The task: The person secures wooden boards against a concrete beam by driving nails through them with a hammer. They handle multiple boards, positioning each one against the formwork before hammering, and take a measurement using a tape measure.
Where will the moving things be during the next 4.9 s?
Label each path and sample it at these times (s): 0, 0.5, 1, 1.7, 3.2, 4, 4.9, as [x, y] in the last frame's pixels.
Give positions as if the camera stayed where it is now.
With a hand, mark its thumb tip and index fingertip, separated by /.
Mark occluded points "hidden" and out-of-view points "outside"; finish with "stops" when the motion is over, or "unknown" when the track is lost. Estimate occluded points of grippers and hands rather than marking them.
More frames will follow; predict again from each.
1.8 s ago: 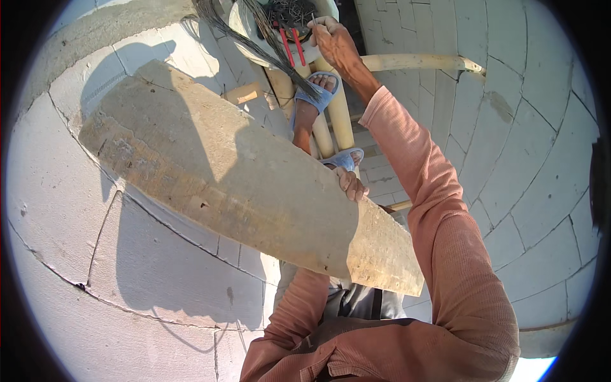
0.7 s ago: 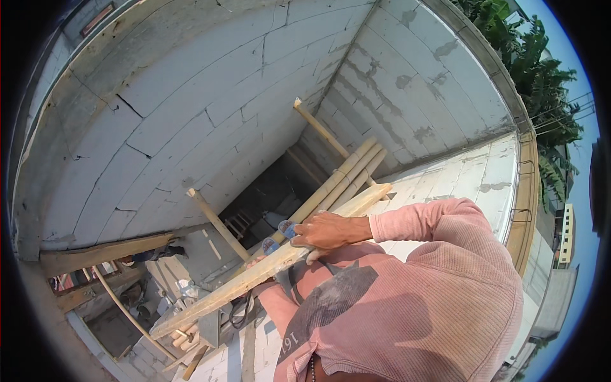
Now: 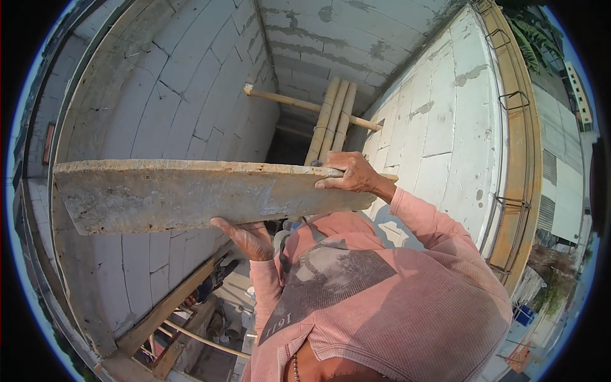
weathered wooden board: [239, 194] [305, 63] [325, 53] [349, 10] outside outside outside
left hand: [214, 224]/[220, 198] [269, 63]/[281, 69] [289, 53]/[300, 55] [304, 4]/[313, 13] outside outside outside
right hand: [321, 189]/[328, 174] [410, 86]/[417, 84] [470, 83]/[463, 93] [451, 54]/[453, 58] outside outside [422, 4]/[419, 4]

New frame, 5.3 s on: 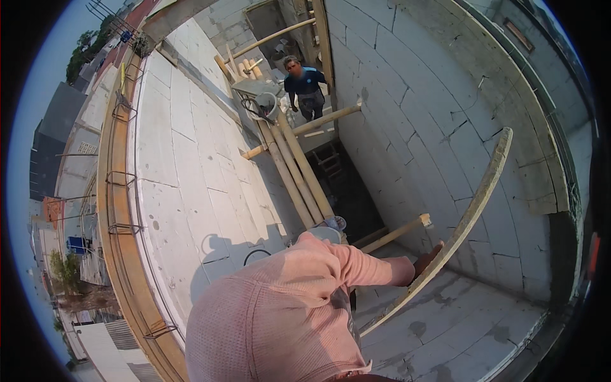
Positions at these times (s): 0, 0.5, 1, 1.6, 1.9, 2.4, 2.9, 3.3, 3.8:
weathered wooden board: [453, 244] [368, 175] [321, 162] [285, 167] [264, 169] [251, 149] [246, 144] [252, 140] [270, 146]
yellow-handled claw hammer: [122, 94] [122, 94] [122, 94] [122, 94] hidden hidden hidden hidden [264, 75]
left hand: [429, 260]/[438, 262] [379, 199]/[393, 207] [353, 175]/[366, 186] [313, 178]/[331, 178] [289, 174]/[305, 167] [273, 149]/[278, 144] [263, 138]/[267, 134] [270, 137]/[276, 131] [273, 149]/[281, 144]
right hand: [386, 344]/[387, 339] [451, 217]/[444, 213] [381, 169]/[379, 168] [340, 180]/[339, 187] [304, 150]/[312, 148] [139, 80]/[138, 77] [140, 87]/[140, 84] [139, 77]/[139, 73] [258, 88]/[271, 86]

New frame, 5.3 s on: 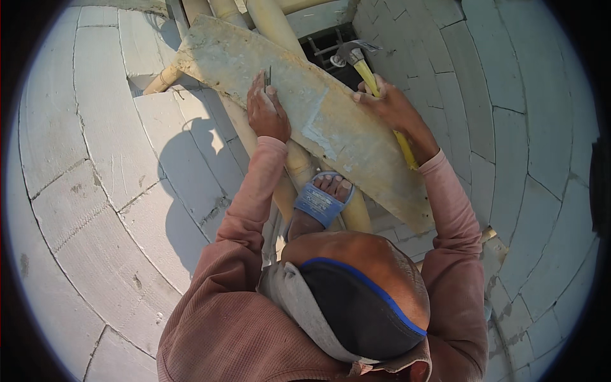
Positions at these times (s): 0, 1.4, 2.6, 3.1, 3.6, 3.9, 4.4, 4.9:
weathered wooden board: [315, 115] [212, 38] [317, 119] [305, 101] [305, 108] stops
yellow-handled claw hammer: [372, 88] [421, 166] [413, 144] [387, 82] [389, 101] [379, 101] [364, 97] [374, 107]
small bunch of nails: [267, 78] hidden [363, 94] [344, 72] [290, 50] [286, 52] [280, 78] [198, 118]
steel nail: hidden hidden hidden [351, 72] [349, 92] [342, 97] [346, 105] [360, 118]
left hand: [274, 86]/[265, 73] [93, 20]/[76, 28] [352, 98]/[352, 85] [338, 82]/[340, 89] [299, 56]/[310, 50] [286, 66]/[297, 47] [275, 66]/[289, 67] [184, 105]/[193, 103]
right hand: [361, 95]/[371, 90] [374, 172]/[380, 141] [398, 141]/[400, 142] [359, 73]/[360, 76] [366, 79]/[365, 81] [358, 82]/[360, 86] [359, 88]/[360, 91] [371, 102]/[373, 108]

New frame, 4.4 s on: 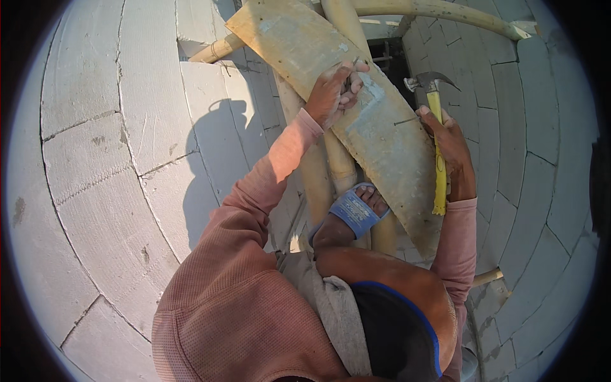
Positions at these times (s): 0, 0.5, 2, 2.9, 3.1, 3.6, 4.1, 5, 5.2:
weathered wooden board: [358, 110] [358, 110] [358, 110] [374, 83] [357, 87] [344, 79] [346, 79] [353, 78] [354, 83]
yellow-handled claw hammer: [436, 119] [443, 134] [330, 54] [329, 51] [295, 21] outside outside outside outside
small bunch of nails: [349, 78] [252, 96] [285, 50] hidden hidden hidden hidden hidden hidden
steel nail: [406, 121] [412, 135] [289, 38] hidden hidden hidden hidden hidden hidden
left hand: [348, 65]/[360, 70] [241, 78]/[251, 79] [294, 41]/[296, 45] [253, 11]/[248, 7] [256, 11]/[253, 9] [256, 15]/[250, 13] [260, 14]/[248, 13] [271, 34]/[259, 37] [272, 35]/[259, 39]
right hand: [423, 108]/[420, 111] [430, 124]/[428, 131] [313, 51]/[319, 52] [313, 49]/[321, 52] [286, 26]/[297, 19] outside [268, 5]/outside [257, 8]/outside [243, 7]/outside

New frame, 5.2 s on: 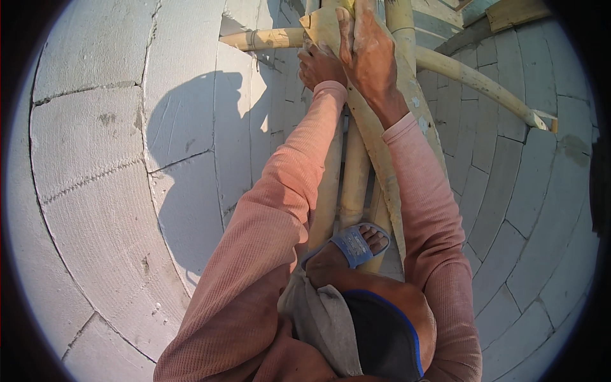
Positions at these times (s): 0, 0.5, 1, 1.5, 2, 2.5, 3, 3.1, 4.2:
weathered wooden board: [382, 124] [393, 131] [383, 129] [373, 109] [414, 133] [436, 172] [411, 148] [405, 140] [401, 125]
yellow-handled claw hammer: [348, 8] [464, 119] [438, 154] [434, 97] [422, 165] [449, 207] [458, 217] [449, 213] [455, 187]
small bunch of nails: hidden hidden hidden [306, 108] [390, 142] [410, 188] hidden hidden hidden
steel nail: hidden hidden hidden hidden hidden [492, 268] [456, 228] [441, 215] [427, 192]
left hand: [324, 49]/[307, 46] [321, 42]/[306, 42] [277, 21]/[279, 27] [307, 108]/[307, 94] [382, 127]/[383, 121] [426, 179]/[429, 169] [373, 135]/[368, 132] [364, 135]/[359, 131] [357, 134]/[358, 127]
right hand: [333, 20]/[346, 3] [447, 118]/[451, 114] [428, 158]/[431, 148] [426, 101]/[428, 95] [408, 172]/[407, 166] [439, 201]/[432, 194] [450, 212]/[455, 202] [440, 208]/[443, 198] [448, 181]/[458, 175]

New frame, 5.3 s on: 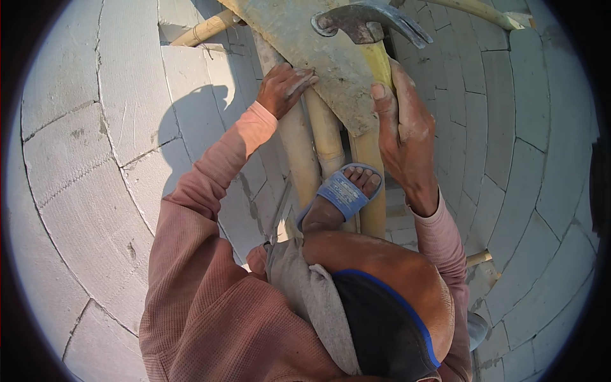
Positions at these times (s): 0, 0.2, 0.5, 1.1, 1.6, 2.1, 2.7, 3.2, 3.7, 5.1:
weathered wooden board: [310, 33] [310, 33] [310, 33] [310, 33] [300, 30] [321, 53] [324, 57] stops
yellow-handled claw hammer: [380, 67] [349, 85] [382, 79] [348, 90] [427, 80] [431, 126] [466, 130] [466, 109] [441, 101] [293, 33]
steel nail: [313, 74] [315, 75] [317, 76] [313, 69] [335, 110] [335, 110] [335, 110] [335, 110] [335, 110] hidden
left hand: [305, 83]/[309, 74] [305, 84]/[312, 73] [303, 87]/[309, 76] [307, 86]/[313, 74] [301, 68]/[298, 61] [283, 40]/[267, 43] [240, 14]/[235, 9] [255, 23]/[249, 14] [264, 25]/[264, 25] [264, 40]/[259, 35]
right hand: [374, 94]/[384, 67] [361, 104]/[370, 80] [370, 103]/[383, 77] [354, 118]/[359, 95] [407, 90]/[422, 81] [416, 123]/[416, 117] [457, 126]/[456, 119] [459, 117]/[458, 104] [433, 122]/[437, 102] [302, 53]/[310, 37]

